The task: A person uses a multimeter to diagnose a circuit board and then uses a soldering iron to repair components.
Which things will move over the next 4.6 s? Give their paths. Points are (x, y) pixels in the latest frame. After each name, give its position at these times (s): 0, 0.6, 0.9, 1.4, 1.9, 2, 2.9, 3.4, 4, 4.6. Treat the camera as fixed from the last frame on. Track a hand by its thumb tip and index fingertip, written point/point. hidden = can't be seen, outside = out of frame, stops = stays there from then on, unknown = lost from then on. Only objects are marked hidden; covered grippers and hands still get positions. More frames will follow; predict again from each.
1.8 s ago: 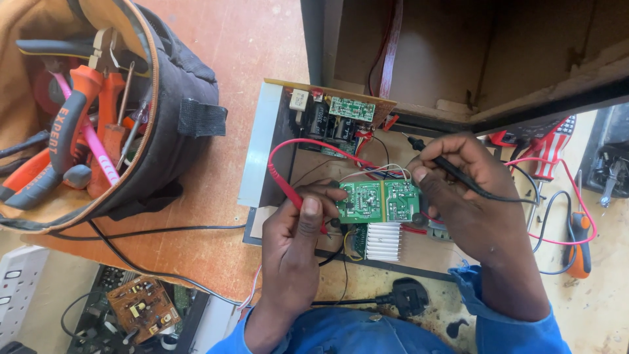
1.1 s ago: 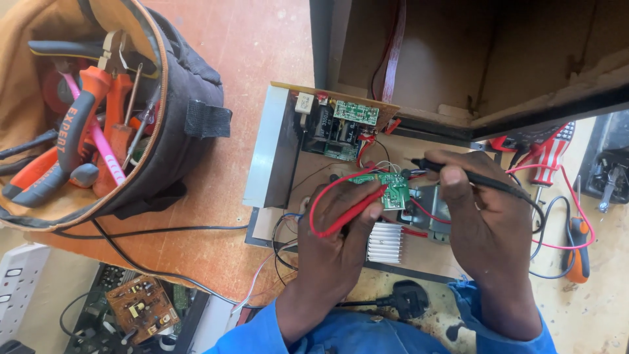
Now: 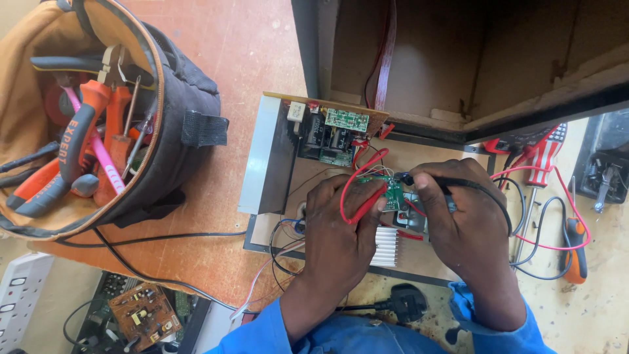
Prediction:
small green circuit board: (383, 196) (387, 195) (386, 194) (389, 196) (384, 212) (391, 216) (377, 214) (371, 210) (371, 200) (386, 192)
red multimeter probe: (368, 205) (367, 201) (368, 203) (366, 199) (376, 206) (388, 215) (377, 190) (368, 188) (374, 181) (381, 174)
black multimeter probe: (444, 181) (446, 180) (444, 181) (443, 180) (425, 199) (427, 204) (407, 198) (401, 207) (401, 206) (410, 195)
left hand: (378, 202)/(384, 183) (379, 201)/(384, 181) (378, 202)/(386, 183) (379, 200)/(388, 183) (398, 211)/(397, 198) (406, 227)/(399, 203) (389, 223)/(378, 191) (377, 202)/(379, 188) (388, 190)/(381, 187) (399, 175)/(394, 173)
right hand: (422, 176)/(412, 181) (428, 174)/(418, 177) (425, 176)/(412, 181) (428, 175)/(412, 180) (403, 215)/(400, 191) (401, 215)/(397, 194) (376, 206)/(373, 191) (377, 204)/(375, 191) (382, 199)/(385, 197) (386, 192)/(382, 181)

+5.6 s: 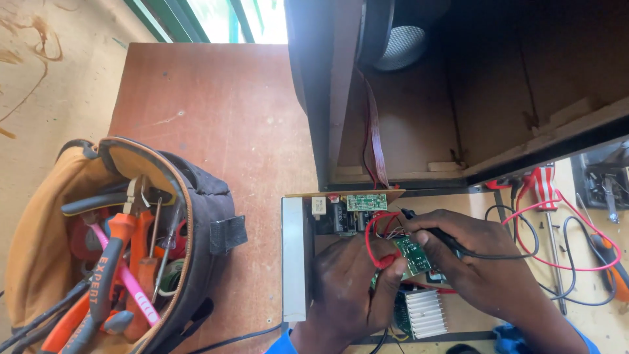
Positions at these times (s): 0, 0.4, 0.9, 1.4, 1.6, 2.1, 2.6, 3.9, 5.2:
small green circuit board: (405, 258) (412, 263) (408, 269) (408, 280) (402, 284) (401, 325) outside outside outside
red multimeter probe: (385, 261) (394, 265) (389, 264) (402, 294) (389, 324) outside outside outside outside
black multimeter probe: (439, 234) (442, 240) (434, 255) (431, 254) (450, 256) (468, 348) outside outside outside
left hand: (398, 259)/(398, 254) (405, 270)/(407, 255) (402, 276)/(401, 258) (417, 312)/(406, 295) (408, 351)/(397, 321) outside outside outside outside
right hand: (417, 236)/(407, 230) (419, 242)/(407, 236) (435, 275)/(403, 245) (417, 288)/(400, 241) (417, 294)/(410, 248) outside/(435, 353) outside outside outside/(428, 350)

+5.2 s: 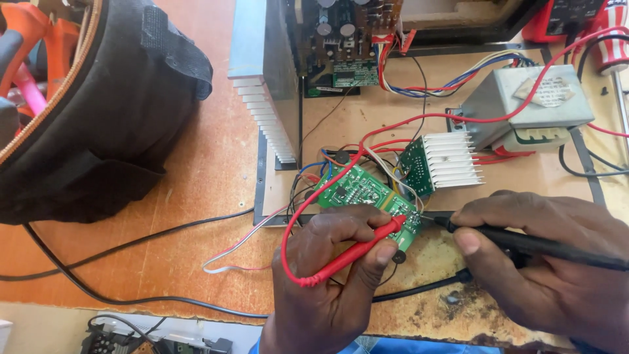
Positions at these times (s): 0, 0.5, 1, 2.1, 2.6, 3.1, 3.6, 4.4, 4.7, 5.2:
red multimeter probe: (358, 251) (366, 262) (320, 270) (352, 267) (353, 268) (352, 268) (352, 268) (353, 268) (353, 268) (285, 278)
black multimeter probe: (521, 242) (509, 230) (512, 229) (499, 229) (499, 230) (499, 229) (499, 231) (501, 228) (501, 229) (498, 238)
left hand: (386, 245)/(372, 236) (393, 256)/(383, 248) (352, 260)/(330, 256) (381, 254)/(365, 259) (382, 254)/(367, 256) (383, 254)/(365, 255) (381, 252)/(367, 254) (381, 255)/(366, 254) (382, 255)/(364, 254) (312, 260)/(292, 260)
right hand: (464, 236)/(456, 221) (458, 236)/(450, 211) (457, 234)/(434, 201) (449, 237)/(434, 206) (451, 236)/(434, 205) (449, 237)/(434, 206) (449, 240)/(434, 208) (452, 236)/(436, 206) (451, 236)/(436, 206) (463, 244)/(433, 206)

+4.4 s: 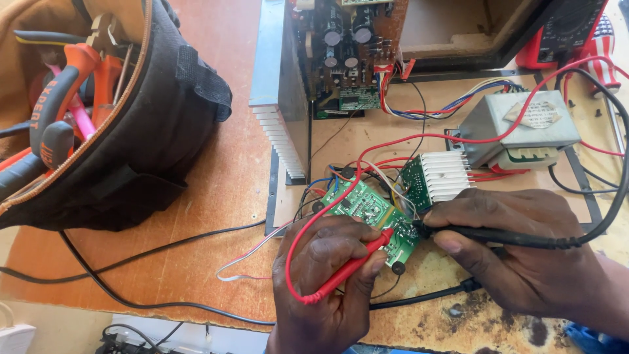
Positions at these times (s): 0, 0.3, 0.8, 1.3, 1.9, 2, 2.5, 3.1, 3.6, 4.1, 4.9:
small green circuit board: (371, 217) (371, 217) (371, 217) (371, 217) (371, 217) (371, 217) (371, 217) (371, 217) (371, 217) (371, 217) (377, 206)
red multimeter probe: (352, 266) (352, 266) (291, 274) (297, 271) (303, 261) (303, 261) (302, 262) (290, 265) (291, 264) (291, 262) (356, 231)
black multimeter probe: (491, 235) (492, 236) (493, 244) (468, 238) (463, 245) (462, 245) (462, 245) (483, 208) (474, 208) (471, 223) (484, 196)
left hand: (377, 255)/(364, 255) (378, 255)/(362, 255) (315, 257)/(297, 259) (317, 248)/(311, 254) (323, 240)/(316, 246) (323, 238)/(316, 245) (317, 239)/(316, 249) (295, 245)/(295, 246) (300, 246)/(303, 241) (299, 243)/(302, 241) (404, 231)/(345, 162)
right hand: (446, 242)/(432, 215) (445, 242)/(432, 215) (456, 249)/(428, 214) (433, 241)/(406, 208) (431, 248)/(404, 213) (429, 247)/(402, 214) (431, 250)/(403, 216) (490, 229)/(468, 197) (474, 230)/(454, 195) (465, 240)/(438, 211) (474, 215)/(439, 217)

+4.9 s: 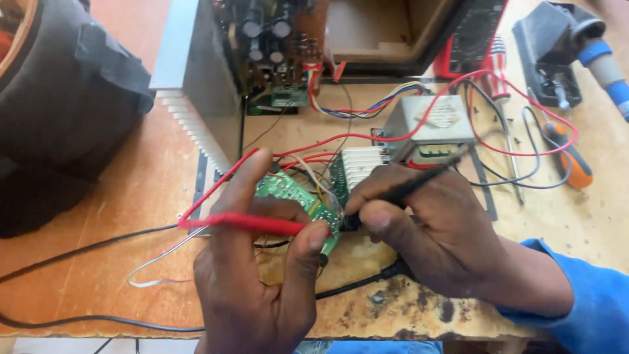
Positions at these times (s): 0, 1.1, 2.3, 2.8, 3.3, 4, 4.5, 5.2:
red multimeter probe: (267, 225) hidden (388, 98) stops
black multimeter probe: (398, 192) hidden (374, 92) stops
blue and grey soldering iron: (595, 56) (616, 50) hidden hidden hidden hidden (607, 50) outside
thin solder wire: hidden hidden (609, 34) (572, 60) (603, 48) (591, 61) (598, 61) (617, 33)
left hand: (314, 224)/(259, 157) (424, 99)/(420, 74) (575, 67)/(587, 58) (544, 85)/(546, 94) (538, 58)/(555, 61) (518, 57)/(520, 46) (573, 64)/(542, 84) (579, 45)/(560, 60)
right hand: (374, 207)/(354, 211) (569, 94)/(558, 96) (622, 81)/(604, 54) (589, 51)/(573, 48) outside/(616, 43) outside/(607, 57) outside/(595, 76) outside

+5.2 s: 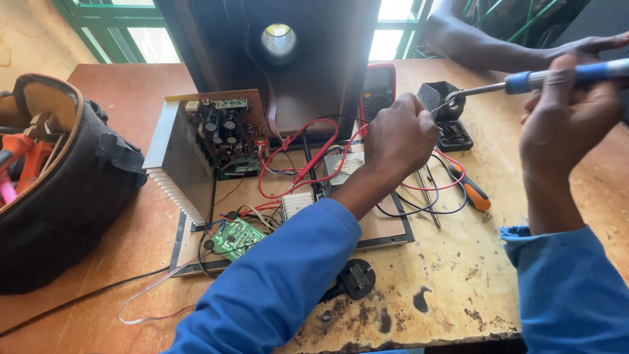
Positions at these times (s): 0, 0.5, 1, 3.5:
small green circuit board: (237, 239) (236, 248) (235, 257) (236, 248)
blue and grey soldering iron: (521, 83) (477, 106) (350, 161) (397, 206)
thin solder wire: (439, 106) (299, 173) (208, 258) (215, 253)
left hand: (419, 115)/(418, 124) (285, 182)/(286, 196) (201, 272)/(203, 262) (212, 261)/(206, 268)
right hand: (568, 56)/(561, 68) (526, 79)/(502, 114) (368, 156)/(350, 143) (407, 203)/(396, 183)

